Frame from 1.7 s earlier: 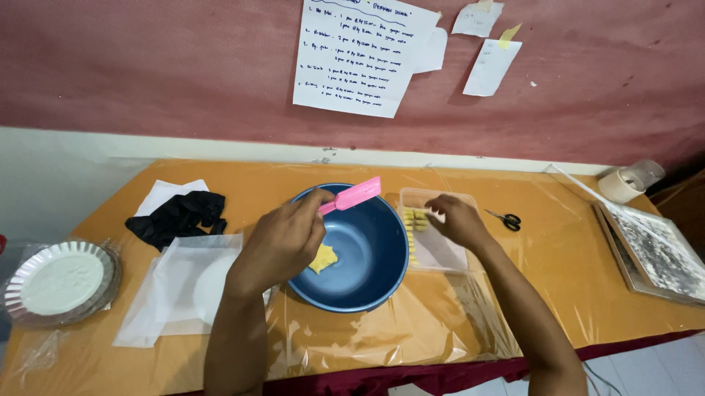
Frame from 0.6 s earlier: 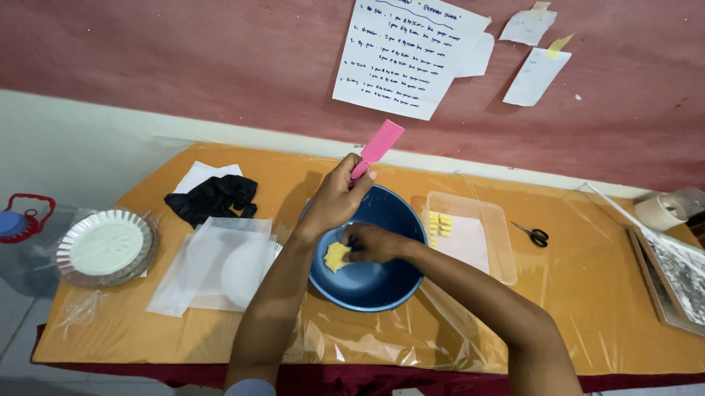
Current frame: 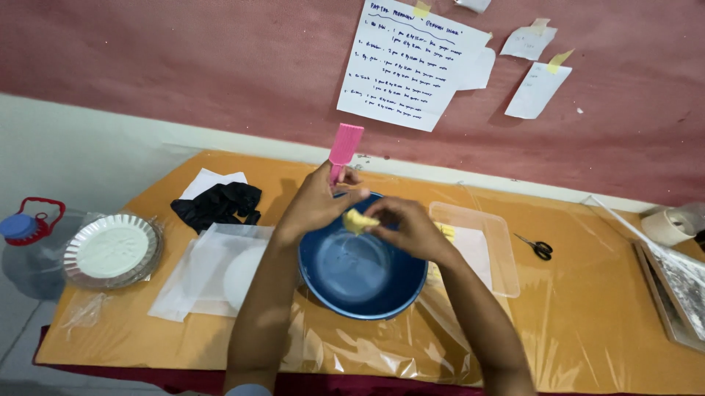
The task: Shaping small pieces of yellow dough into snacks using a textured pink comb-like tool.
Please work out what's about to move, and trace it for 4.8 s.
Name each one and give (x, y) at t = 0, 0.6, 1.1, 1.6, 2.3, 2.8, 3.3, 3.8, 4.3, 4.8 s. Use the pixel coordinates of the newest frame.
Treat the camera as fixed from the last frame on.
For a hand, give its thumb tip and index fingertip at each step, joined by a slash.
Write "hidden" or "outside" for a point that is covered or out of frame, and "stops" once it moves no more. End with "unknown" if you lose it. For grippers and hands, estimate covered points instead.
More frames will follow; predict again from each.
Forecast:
pink ridged comb-like tool: (344, 150) (358, 160) (360, 161) (349, 152) (375, 190) (385, 181) (389, 193) (399, 193) (404, 195) (410, 197)
large lump of yellow dough: (359, 221) (380, 191) (382, 190) (380, 190) (364, 218) (363, 250) stops
small piece of yellow dough: hidden hidden hidden hidden (434, 186) (417, 195) (392, 196) (392, 202) (398, 199) (401, 205)
left hand: (368, 192)/(341, 184) (379, 209)/(352, 198) (387, 206)/(358, 195) (381, 198)/(360, 191) (365, 229)/(356, 211) (372, 200)/(367, 212) (377, 201)/(367, 216) (382, 202)/(373, 218) (385, 206)/(377, 222) (395, 209)/(386, 228)
right hand: (368, 231)/(365, 213) (387, 207)/(392, 188) (383, 207)/(387, 195) (389, 208)/(395, 200) (433, 191)/(439, 183) (415, 200)/(422, 191) (395, 196)/(392, 195) (400, 201)/(391, 197) (408, 193)/(427, 161) (405, 192)/(390, 212)

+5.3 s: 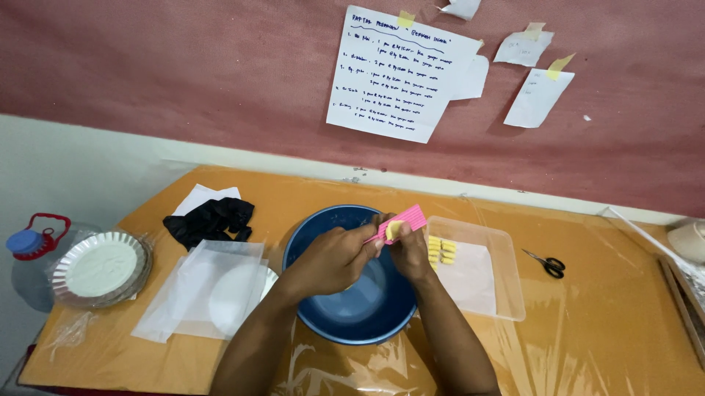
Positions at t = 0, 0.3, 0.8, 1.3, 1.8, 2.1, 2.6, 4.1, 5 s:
pink ridged comb-like tool: (399, 224) (398, 229) (399, 229) (399, 230) (398, 229) (397, 229) (394, 227) (391, 214) (360, 207)
small piece of yellow dough: (393, 230) (393, 233) (395, 232) (397, 232) (395, 231) (391, 233) (390, 231) (390, 215) (361, 210)
left hand: (378, 236)/(371, 257) (378, 238)/(369, 254) (373, 249)/(378, 247) (372, 251)/(375, 250) (371, 250)/(371, 252) (371, 249)/(372, 250) (363, 246)/(368, 245) (391, 232)/(380, 205) (378, 217)/(371, 205)
right hand: (400, 220)/(383, 240) (389, 220)/(380, 242) (390, 229)/(382, 245) (379, 233)/(382, 254) (381, 230)/(384, 250) (392, 229)/(384, 248) (382, 234)/(379, 247) (393, 223)/(396, 201) (370, 243)/(363, 239)

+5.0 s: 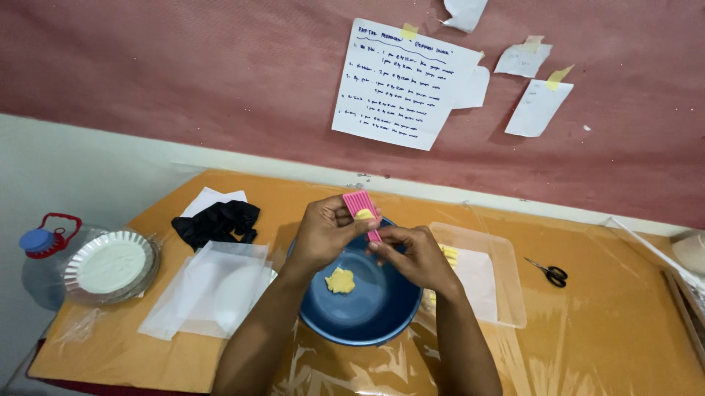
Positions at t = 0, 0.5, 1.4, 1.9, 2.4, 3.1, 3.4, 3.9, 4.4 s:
pink ridged comb-like tool: (363, 211) (365, 215) (368, 225) (367, 228) (364, 227) (365, 227) (366, 227) (364, 234) (371, 209)
small piece of yellow dough: (365, 215) (365, 218) (368, 227) (369, 228) (365, 230) (366, 231) (367, 231) (365, 238) (371, 203)
left hand: (382, 221)/(375, 209) (382, 227)/(375, 207) (380, 235)/(373, 210) (376, 229)/(367, 218) (375, 230)/(366, 214) (372, 227)/(364, 214) (374, 228)/(367, 211) (373, 232)/(367, 223) (370, 218)/(365, 192)
right hand: (373, 246)/(367, 243) (373, 256)/(366, 252) (376, 257)/(369, 258) (378, 255)/(368, 252) (378, 255)/(367, 251) (380, 250)/(369, 248) (380, 249)/(368, 248) (374, 260)/(370, 263) (377, 251)/(367, 248)

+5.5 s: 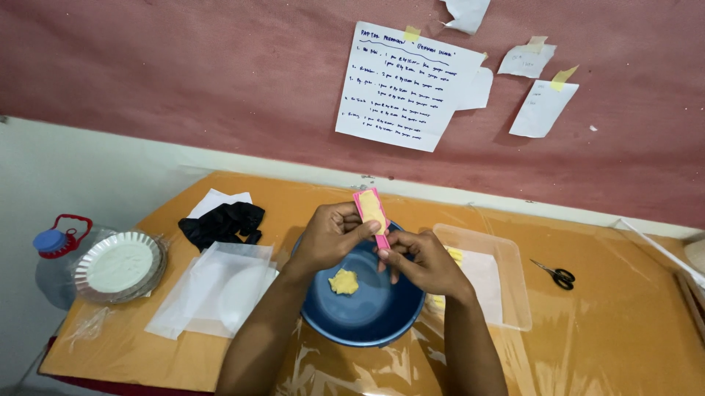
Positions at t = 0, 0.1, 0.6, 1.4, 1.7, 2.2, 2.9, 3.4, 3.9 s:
small piece of yellow dough: (371, 209) (372, 210) (368, 207) (361, 213) (360, 213) (361, 219) (364, 223) (364, 219) (375, 205)
left hand: (382, 225)/(383, 220) (380, 226)/(382, 220) (385, 224)/(383, 225) (382, 228)/(379, 210) (380, 223)/(374, 205) (375, 220)/(370, 203) (368, 213)/(362, 194) (359, 205)/(359, 192) (350, 204)/(364, 184)

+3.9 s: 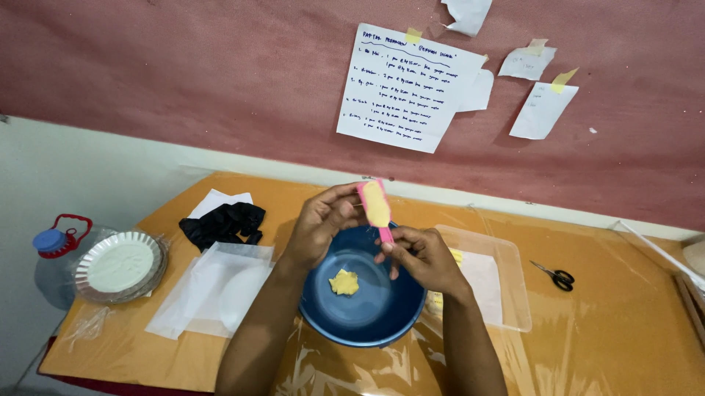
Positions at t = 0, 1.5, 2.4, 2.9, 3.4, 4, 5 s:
pink ridged comb-like tool: (376, 207) (404, 234) (402, 235) (397, 229) (393, 225) (389, 225) (380, 202)
small piece of yellow dough: (376, 205) (409, 233) (409, 236) (407, 227) (404, 227) (408, 222) (475, 195)
left hand: (351, 204)/(365, 184) (368, 240)/(381, 235) (366, 242)/(378, 235) (356, 236)/(369, 230) (353, 233)/(364, 225) (349, 233)/(361, 227) (336, 211)/(349, 209)
right hand: (384, 246)/(377, 248) (381, 238)/(424, 181) (380, 240)/(427, 176) (389, 237)/(439, 176) (397, 238)/(449, 174) (398, 233)/(446, 175) (481, 196)/(467, 190)

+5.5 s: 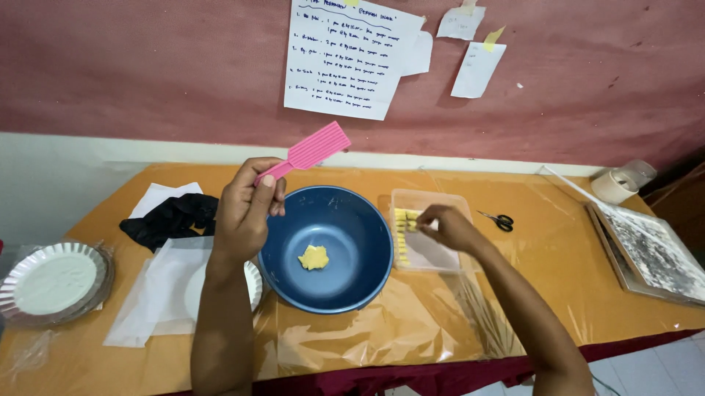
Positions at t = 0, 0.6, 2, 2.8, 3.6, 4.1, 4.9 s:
pink ridged comb-like tool: (314, 148) (326, 155) (310, 147) (304, 167) (207, 156) (278, 166) (343, 186)
large lump of yellow dough: (314, 257) (314, 257) (304, 256) (326, 187) (272, 164) (322, 239) (322, 239)
small piece of yellow dough: hidden hidden hidden hidden (393, 176) (389, 177) (350, 194)
left hand: (267, 176)/(288, 165) (276, 179)/(299, 171) (324, 192)/(335, 189) (333, 204)/(299, 193) (282, 169)/(242, 179) (322, 192)/(302, 147) (328, 203)/(324, 212)
right hand: (420, 229)/(418, 224) (416, 237)/(417, 235) (320, 264)/(309, 254) (350, 194)/(346, 184) (390, 180)/(394, 174) (390, 179)/(392, 172) (348, 200)/(353, 191)

